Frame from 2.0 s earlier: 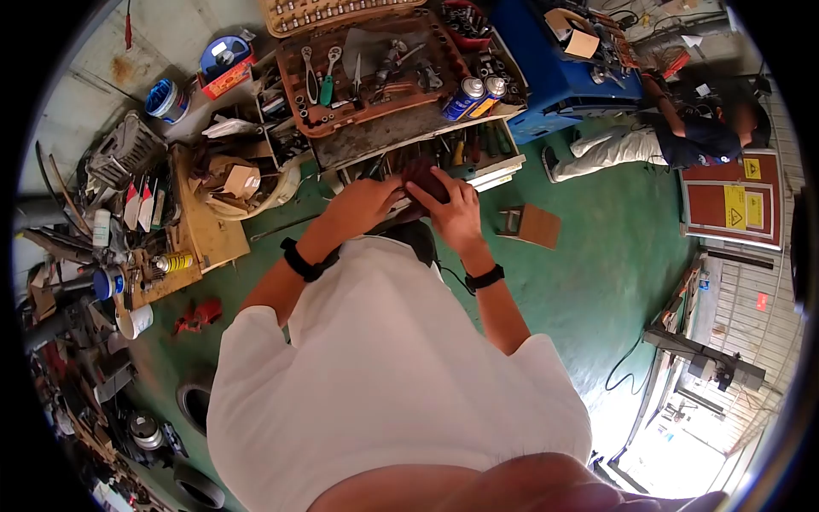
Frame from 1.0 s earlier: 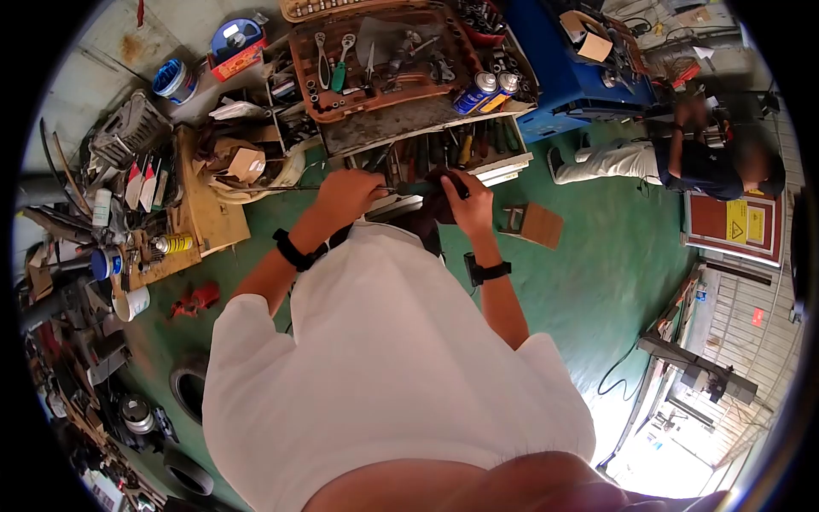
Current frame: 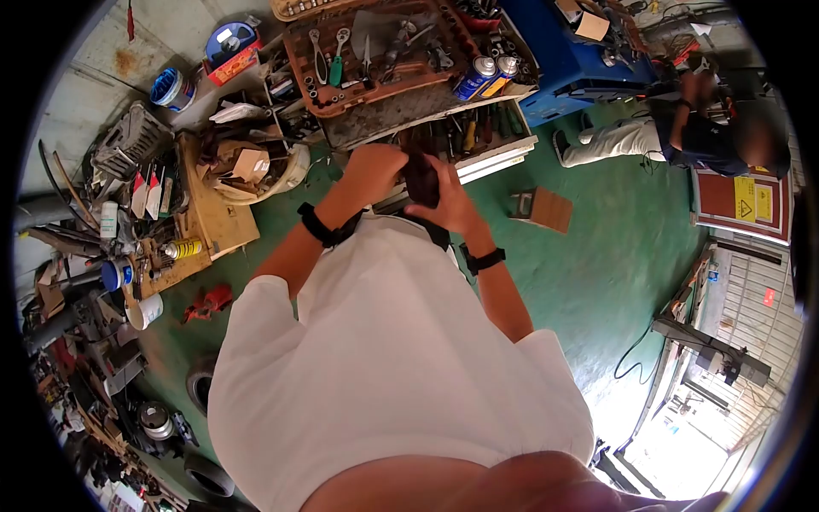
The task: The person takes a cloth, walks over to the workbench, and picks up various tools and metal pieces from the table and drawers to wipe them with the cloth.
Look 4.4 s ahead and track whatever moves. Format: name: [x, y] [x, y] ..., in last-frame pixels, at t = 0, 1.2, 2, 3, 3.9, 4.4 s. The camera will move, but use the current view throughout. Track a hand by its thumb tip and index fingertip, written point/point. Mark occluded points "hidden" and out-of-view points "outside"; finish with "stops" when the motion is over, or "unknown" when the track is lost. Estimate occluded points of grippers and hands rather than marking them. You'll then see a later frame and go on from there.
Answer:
dark maroon cloth: [421, 177] [473, 219] [508, 247] [465, 169] [477, 139] [491, 147]
long screwdriver with dark green handle: hidden [445, 208] [498, 208] hidden hidden hidden
left hand: [399, 173]/[396, 169] [432, 204]/[427, 194] [468, 273]/[421, 221] [450, 183]/[457, 149] [459, 165]/[464, 143] [460, 161]/[459, 139]
right hand: [412, 196]/[426, 161] [479, 229]/[472, 205] [511, 249]/[515, 234] [465, 158]/[480, 164] [469, 143]/[476, 145] [504, 159]/[500, 144]

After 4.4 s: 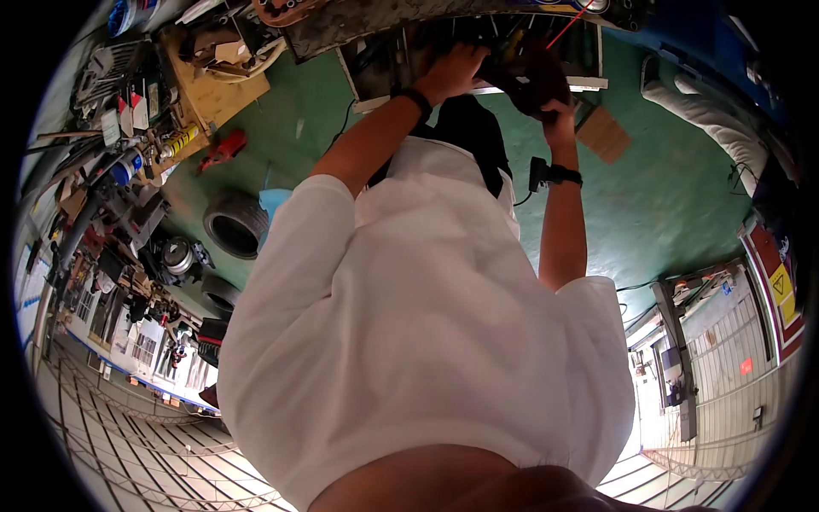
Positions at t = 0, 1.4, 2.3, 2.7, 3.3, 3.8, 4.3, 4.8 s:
dark maroon cloth: [531, 79] [526, 70] [469, 98] [387, 108] [346, 81] [353, 99] [334, 92] [358, 120]
white metal tool drawer: [473, 54] [473, 54] [473, 54] [473, 54] [459, 60] [459, 67] [443, 82] [448, 86]
left hand: [482, 82]/[489, 53] [379, 77]/[372, 46] [410, 100]/[409, 64] [384, 124]/[383, 85] [353, 97]/[341, 69] [361, 103]/[345, 89] [332, 91]/[326, 77] [354, 127]/[355, 107]
right hand: [541, 105]/[548, 78] [528, 98]/[532, 79] [468, 100]/[493, 92] [387, 89]/[392, 95] [476, 67]/[482, 69] [443, 95]/[453, 93] [409, 104]/[421, 102] [366, 77]/[371, 77]

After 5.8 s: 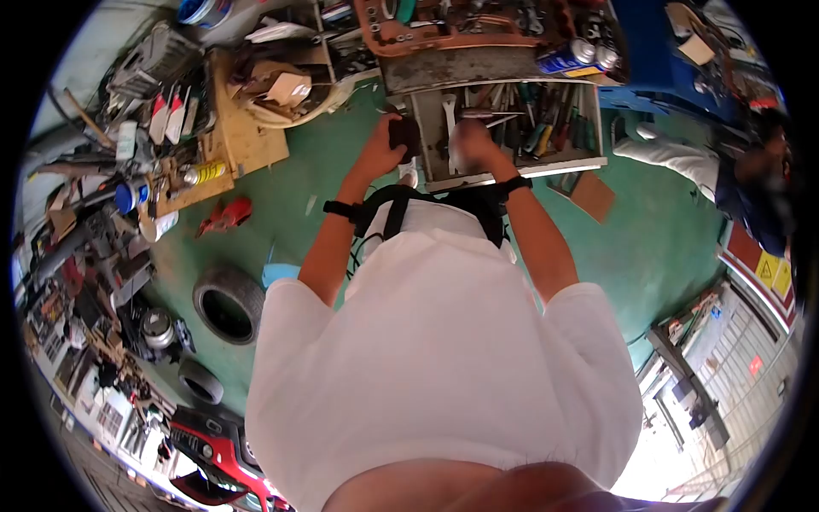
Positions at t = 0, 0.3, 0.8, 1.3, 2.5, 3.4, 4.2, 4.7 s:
dark maroon cloth: [404, 134] [448, 119] [461, 117] [463, 87] [450, 126] [471, 175] [509, 133] [515, 125]
flat silver wrench: [452, 132] [478, 141] [500, 119] [508, 99] [533, 171] [560, 195] [529, 127] [542, 128]
left hand: [398, 146]/[399, 118] [433, 133]/[428, 86] [480, 142]/[476, 115] [489, 123]/[487, 106] [455, 165]/[466, 120] [509, 156]/[491, 148] [533, 120]/[529, 112] [534, 118]/[535, 116]
right hand: [448, 144]/[452, 139] [481, 148]/[478, 131] [491, 164]/[489, 133] [531, 145]/[526, 142] [589, 159]/[584, 148] [611, 167]/[605, 154] [529, 190]/[556, 176] [506, 177]/[541, 149]

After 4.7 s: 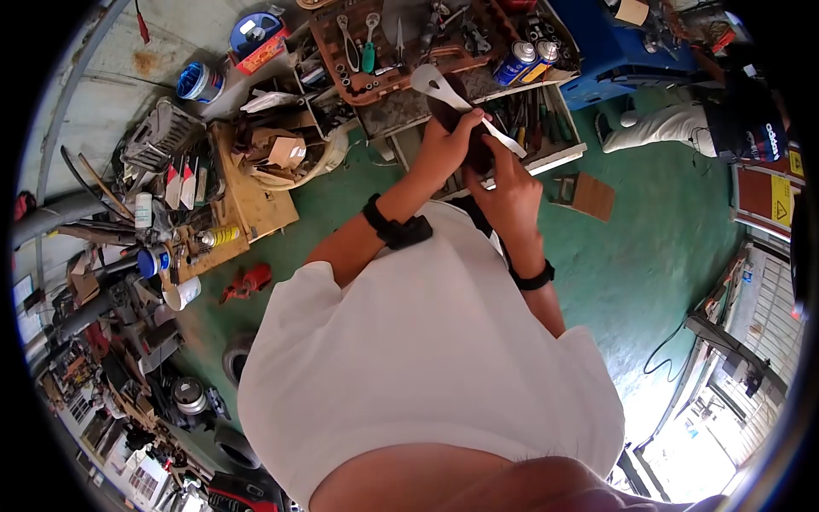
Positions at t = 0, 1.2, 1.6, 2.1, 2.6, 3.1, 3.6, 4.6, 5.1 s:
dark maroon cloth: [463, 125] [463, 123] [490, 138] [535, 154] [525, 160] [518, 159] [544, 169] [579, 190] [506, 210]
flat silver wrench: [468, 110] [458, 87] [510, 114] [589, 150] [580, 150] [586, 180] [537, 151] [520, 157] [491, 170]
left hand: [476, 113]/[479, 113] [448, 93]/[475, 106] [492, 189]/[501, 147] [512, 186]/[529, 139] [498, 180]/[516, 139] [466, 134]/[447, 119] [476, 143]/[478, 131] [495, 153]/[493, 144] [495, 149]/[497, 133]
right hand: [469, 172]/[487, 135] [448, 155]/[483, 103] [477, 147]/[500, 124] [550, 157]/[559, 145] [550, 150]/[545, 148] [541, 158]/[551, 149] [579, 153]/[585, 141] [566, 186]/[589, 147] [506, 205]/[511, 194]

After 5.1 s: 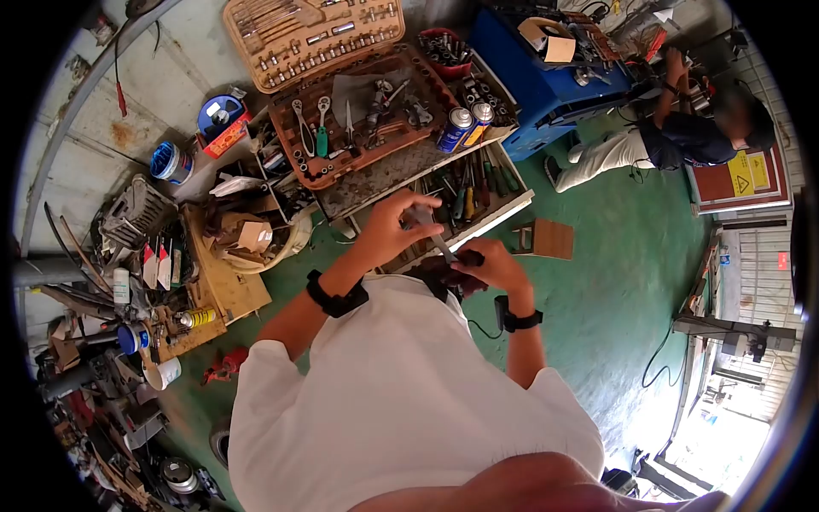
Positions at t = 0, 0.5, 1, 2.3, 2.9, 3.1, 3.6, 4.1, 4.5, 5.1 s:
dark maroon cloth: [458, 271] [442, 270] [476, 230] [444, 261] [445, 264] [440, 269] [423, 271] [450, 258] [485, 204] [558, 191]
flat silver wrench: [438, 238] [424, 217] [453, 197] [445, 241] [430, 240] [428, 236] [430, 226] [412, 194] [458, 196] [367, 213]
left hand: [436, 220]/[437, 205] [403, 146]/[412, 165] [445, 176]/[431, 190] [443, 173]/[429, 200] [455, 196]/[434, 227] [449, 193]/[434, 219] [441, 190]/[441, 212] [436, 197]/[448, 209] [453, 207]/[447, 215] [367, 226]/[361, 238]
right hand: [458, 267]/[461, 256] [449, 257]/[450, 239] [496, 220]/[508, 206] [432, 266]/[446, 225] [434, 268]/[441, 247] [427, 275]/[435, 251] [427, 271]/[429, 249] [455, 246]/[454, 226] [509, 192]/[502, 166] [586, 175]/[590, 168]

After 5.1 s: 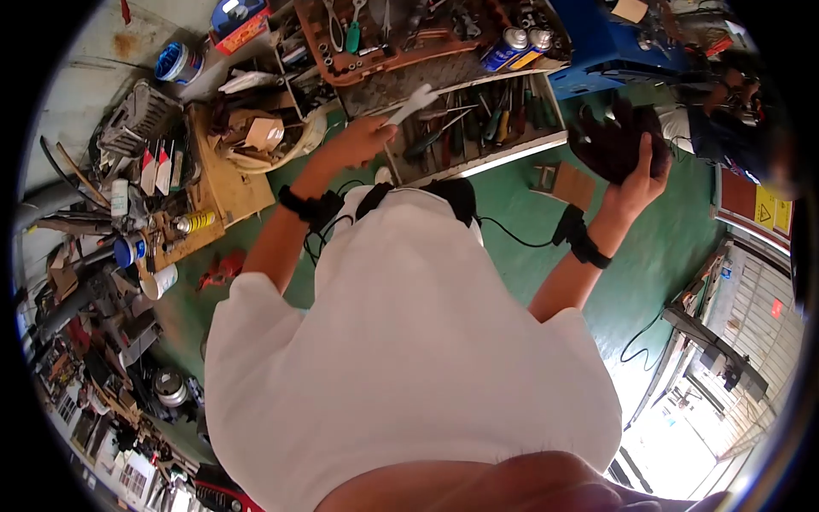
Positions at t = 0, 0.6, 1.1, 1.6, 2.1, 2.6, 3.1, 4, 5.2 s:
dark maroon cloth: [617, 143] [537, 186] [523, 169] [522, 165] [476, 142] [399, 152] [391, 159] [447, 143] [552, 168]
flat silver wrench: [402, 114] [399, 158] [401, 149] [403, 140] [405, 131] stops
green-handled hand tool: [537, 113] [537, 113] [537, 113] [537, 113] [537, 113] [537, 113] [546, 109] [548, 112] [553, 184]
left hand: [396, 129]/[386, 142] [408, 135]/[409, 148] [403, 129]/[397, 134] [397, 130]/[388, 120] [478, 165]/[473, 133] [388, 169]/[377, 150] [397, 178]/[388, 167] [441, 166]/[428, 144] [542, 183]/[558, 159]
right hand: [651, 138]/[654, 133] [550, 164]/[553, 162] [528, 152]/[534, 151] [524, 151]/[527, 147] [488, 137]/[478, 122] [544, 122]/[539, 116] [542, 119]/[548, 106] [547, 122]/[551, 112] [552, 193]/[563, 185]

